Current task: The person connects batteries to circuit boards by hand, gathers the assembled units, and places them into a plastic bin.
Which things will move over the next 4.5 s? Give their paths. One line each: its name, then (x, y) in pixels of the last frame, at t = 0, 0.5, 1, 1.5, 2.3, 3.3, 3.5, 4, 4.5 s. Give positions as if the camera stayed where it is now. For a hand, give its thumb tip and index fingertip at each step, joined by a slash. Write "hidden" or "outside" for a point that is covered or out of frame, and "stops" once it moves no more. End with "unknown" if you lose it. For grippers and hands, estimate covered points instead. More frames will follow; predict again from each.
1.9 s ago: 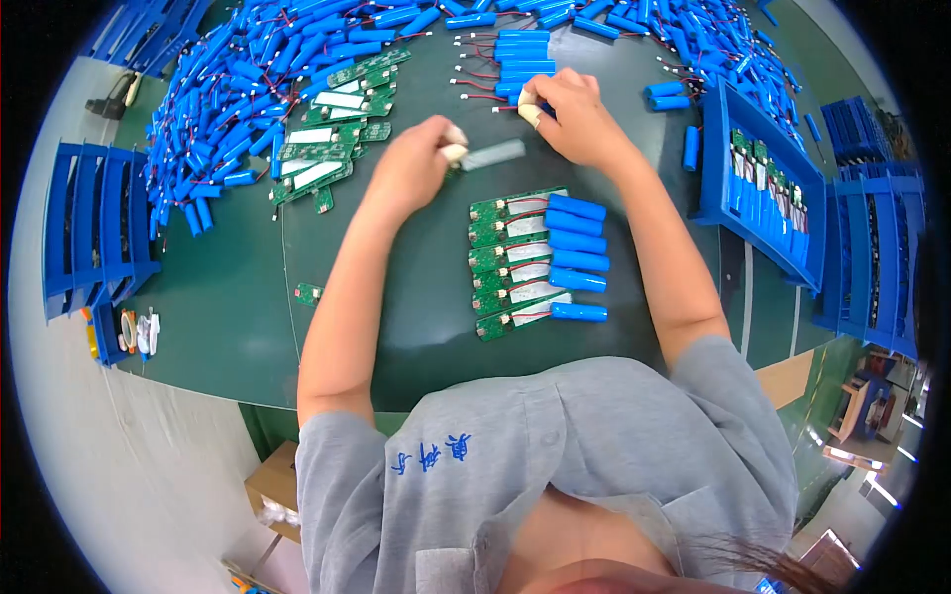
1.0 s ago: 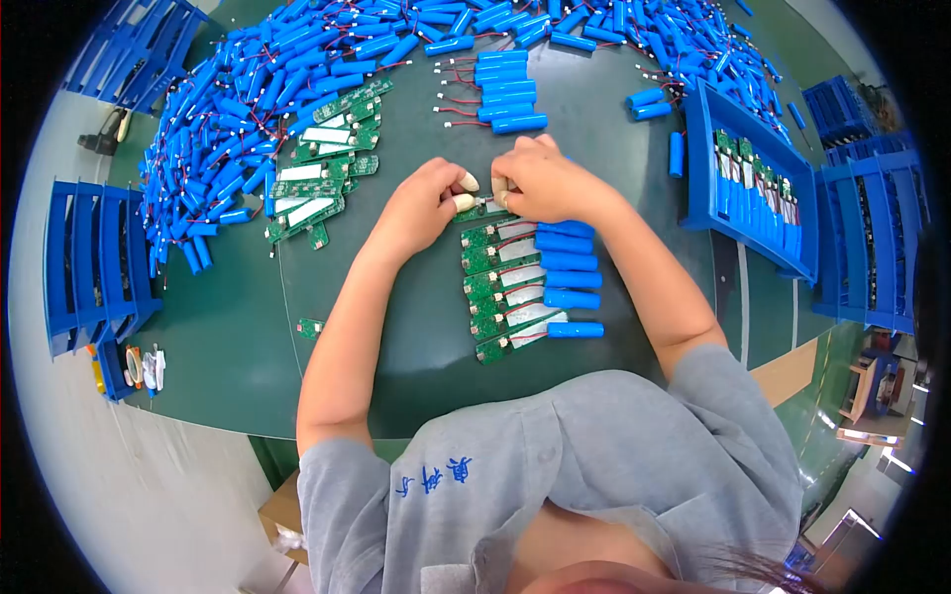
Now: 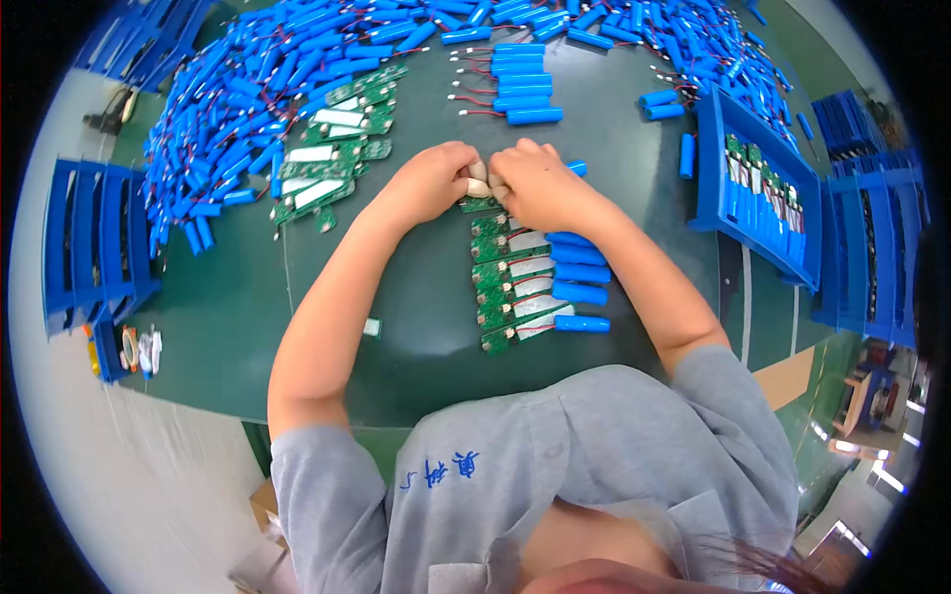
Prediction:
green circuit board with white strip: (484, 203) (505, 199) (505, 199) (505, 199) (505, 199) (505, 199) (505, 199) (505, 199) (497, 227)
green circuit board with white strip: (370, 328) (343, 301) (504, 166) (490, 171) (469, 179) (472, 180) (473, 180) (486, 178) (489, 207)
blue battery with wire lead: (574, 169) (564, 173) (555, 177) (555, 177) (555, 177) (555, 177) (555, 177) (552, 196) (549, 215)
blue battery with wire lead: (535, 116) hidden hidden hidden (571, 148) hidden hidden hidden (536, 198)
row of battery and circuit board units: (541, 281) (541, 281) (541, 281) (541, 281) (541, 281) (541, 281) (541, 281) (541, 281) (540, 302)
left hand: (464, 185)/(470, 169) (334, 320)/(335, 291) (485, 159)/(490, 147) (475, 150)/(470, 142) (454, 162)/(463, 154) (450, 163)/(455, 153) (450, 163)/(454, 155) (457, 170)/(468, 158) (344, 181)/(343, 143)
right hand: (509, 192)/(505, 187) (504, 157)/(501, 144) (517, 116)/(513, 107) (512, 147)/(512, 142) (493, 159)/(487, 159) (482, 162)/(484, 158) (488, 160)/(491, 161) (511, 168)/(498, 153) (525, 212)/(517, 175)

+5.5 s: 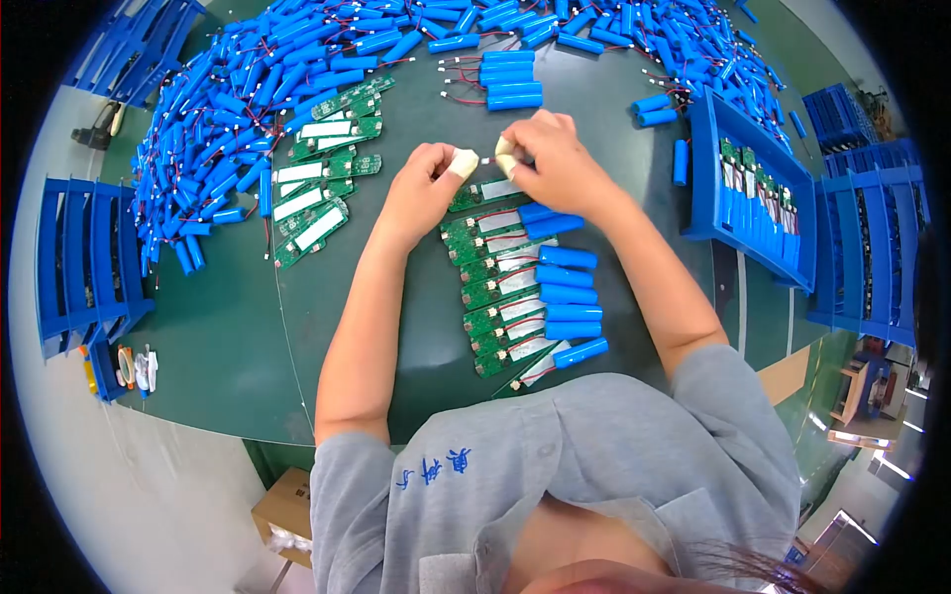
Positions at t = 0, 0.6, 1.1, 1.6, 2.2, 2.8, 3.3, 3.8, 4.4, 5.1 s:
green circuit board with white strip: (487, 192) (472, 197) (468, 202) (464, 211) (481, 205) stops
green circuit board with white strip: hidden hidden hidden hidden (472, 167) (475, 172) (464, 178) (459, 180) (465, 191) (488, 187)
blue battery with wire lead: hidden hidden (557, 158) (550, 175) (542, 197) stops
blue battery with wire lead: (514, 102) (514, 102) (514, 102) (514, 102) (504, 89) hidden hidden hidden hidden (545, 182)
left hand: (466, 170)/(464, 167) (459, 186)/(461, 171) (452, 181)/(453, 177) (381, 177)/(377, 138) (427, 173)/(431, 162) (462, 155)/(449, 150) (450, 165)/(452, 150) (434, 163)/(440, 152) (442, 176)/(450, 167) (453, 180)/(459, 166)
right hand: (509, 165)/(506, 153) (502, 183)/(503, 182) (494, 185)/(491, 185) (479, 198)/(488, 187) (506, 113)/(506, 101) (491, 149)/(486, 139) (488, 149)/(481, 149) (479, 155)/(475, 155) (486, 175)/(478, 171) (524, 475)/(491, 477)

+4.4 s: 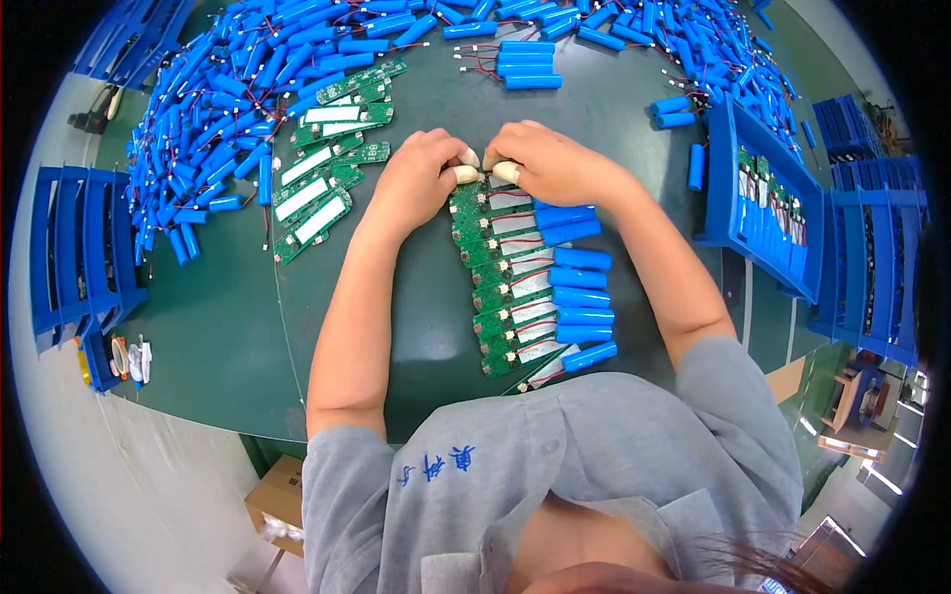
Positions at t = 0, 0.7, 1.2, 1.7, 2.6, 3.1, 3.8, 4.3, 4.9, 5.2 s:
green circuit board with white strip: (478, 186) (500, 185) stops
green circuit board with white strip: hidden hidden hidden hidden hidden (490, 120) (507, 158) (492, 161) stops
left hand: (455, 168)/(465, 160) (467, 174)/(473, 159) (465, 171)/(472, 159) (461, 172)/(469, 158) (381, 110)/(398, 89) (447, 117)/(429, 97) (481, 137)/(472, 135) (468, 153)/(480, 137) stops
right hand: (503, 170)/(493, 166) (543, 492)/(511, 495) (554, 511)/(522, 514) (577, 508)/(546, 508) (486, 68)/(498, 53) (568, 38)/(572, 28) (518, 137)/(516, 130) (523, 145)/(518, 147) (516, 146)/(515, 145) (514, 146)/(513, 148)

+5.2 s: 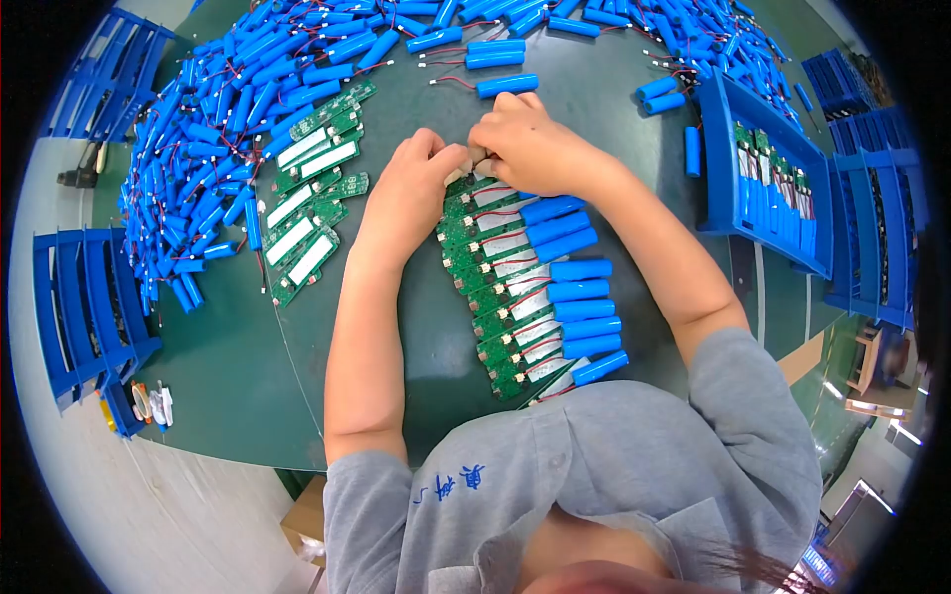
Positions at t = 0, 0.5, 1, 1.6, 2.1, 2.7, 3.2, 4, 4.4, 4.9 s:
green circuit board with white strip: hidden hidden (317, 141) (468, 154) (468, 161) (446, 171) (435, 177) (447, 157) stops
blue battery with wire lead: (507, 86) (507, 86) (486, 87) hidden hidden (534, 113) (524, 116) (515, 141) stops
blue battery with wire lead: (495, 61) (495, 61) (495, 61) (495, 61) (495, 61) (495, 61) (495, 61) (508, 70) (515, 76) hidden
left hand: (440, 173)/(458, 160) (437, 166)/(444, 159) (336, 157)/(333, 138) (436, 158)/(440, 139) (439, 139)/(430, 135) (422, 163)/(427, 143) (413, 159)/(418, 151) (329, 105)/(330, 77) (401, 151)/(418, 137) (438, 138)/(434, 127)
right hand: (493, 159)/(492, 160) (484, 163)/(477, 163) (463, 92)/(471, 77) (495, 99)/(498, 89) (473, 139)/(469, 125) (472, 148)/(464, 145) (466, 157)/(456, 154) (446, 69)/(444, 59) (489, 89)/(493, 77) (471, 121)/(468, 120)

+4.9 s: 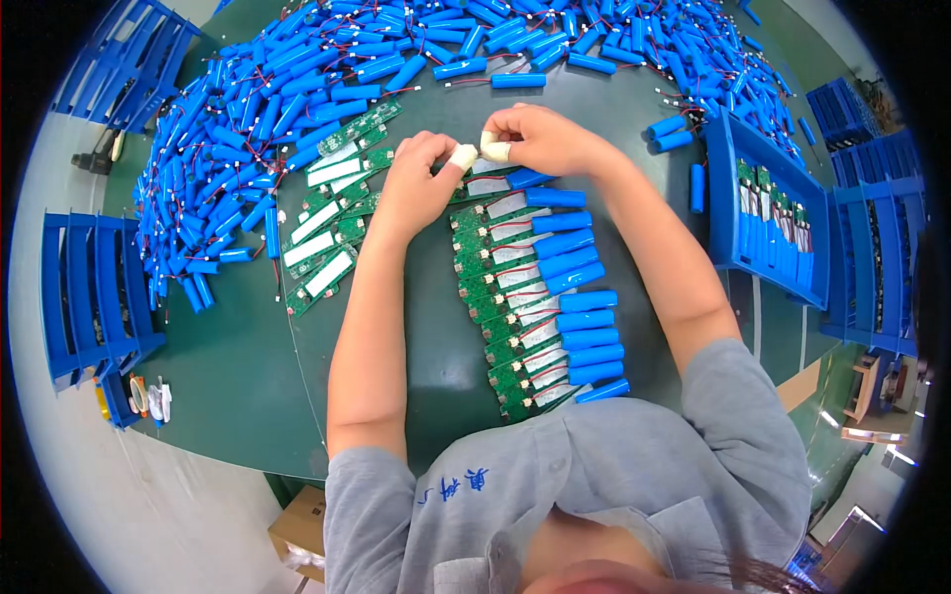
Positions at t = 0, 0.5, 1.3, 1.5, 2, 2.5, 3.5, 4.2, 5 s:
green circuit board with white strip: (484, 166) (475, 164) (470, 167) (462, 169) (453, 182) (476, 176) stops
green circuit board with white strip: hidden hidden hidden hidden hidden (374, 132) (469, 145) (456, 155) (465, 165)
left hand: (461, 167)/(458, 156) (448, 160)/(452, 146) (449, 166)/(460, 153) (442, 158)/(447, 149) (425, 161)/(424, 141) (352, 140)/(349, 123) (450, 140)/(442, 131) (427, 147)/(444, 131) (435, 159)/(443, 144)
right hand: (493, 154)/(490, 152) (493, 156)/(493, 152) (491, 156)/(491, 155) (484, 156)/(483, 156) (478, 171)/(477, 165) (495, 89)/(498, 83) (487, 132)/(477, 125) (476, 129)/(470, 131) (485, 153)/(472, 145)

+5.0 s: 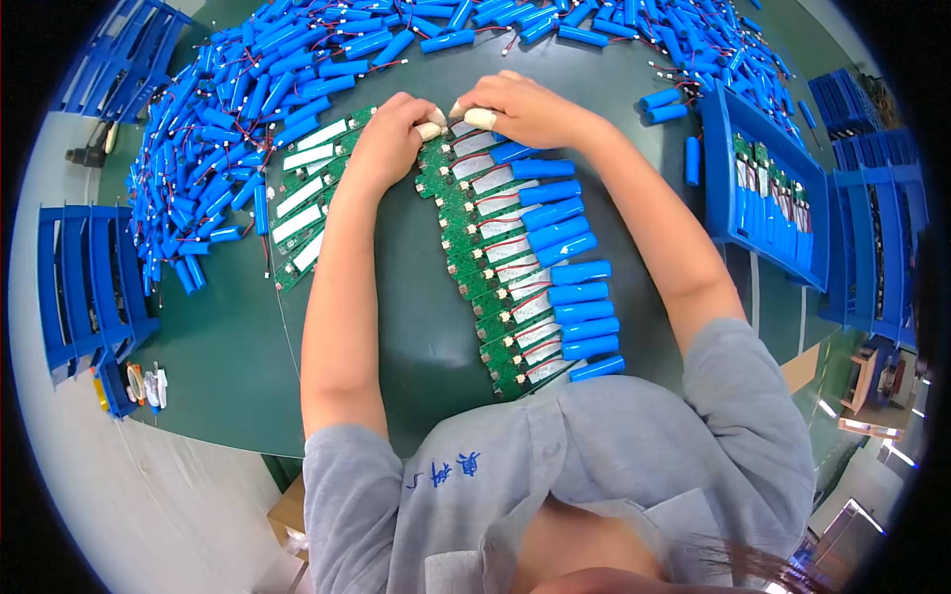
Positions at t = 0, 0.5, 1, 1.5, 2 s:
row of battery and circuit board units: (548, 331) (530, 295) (491, 296) (479, 284) (491, 274)
left hand: (422, 129)/(429, 115) (594, 383)/(618, 341) (451, 370)/(441, 313) (504, 351)/(488, 293) (513, 355)/(502, 296)
right hand: (471, 121)/(459, 114) (510, 185)/(487, 151) (592, 298)/(639, 229) (543, 328)/(508, 282) (557, 360)/(543, 298)

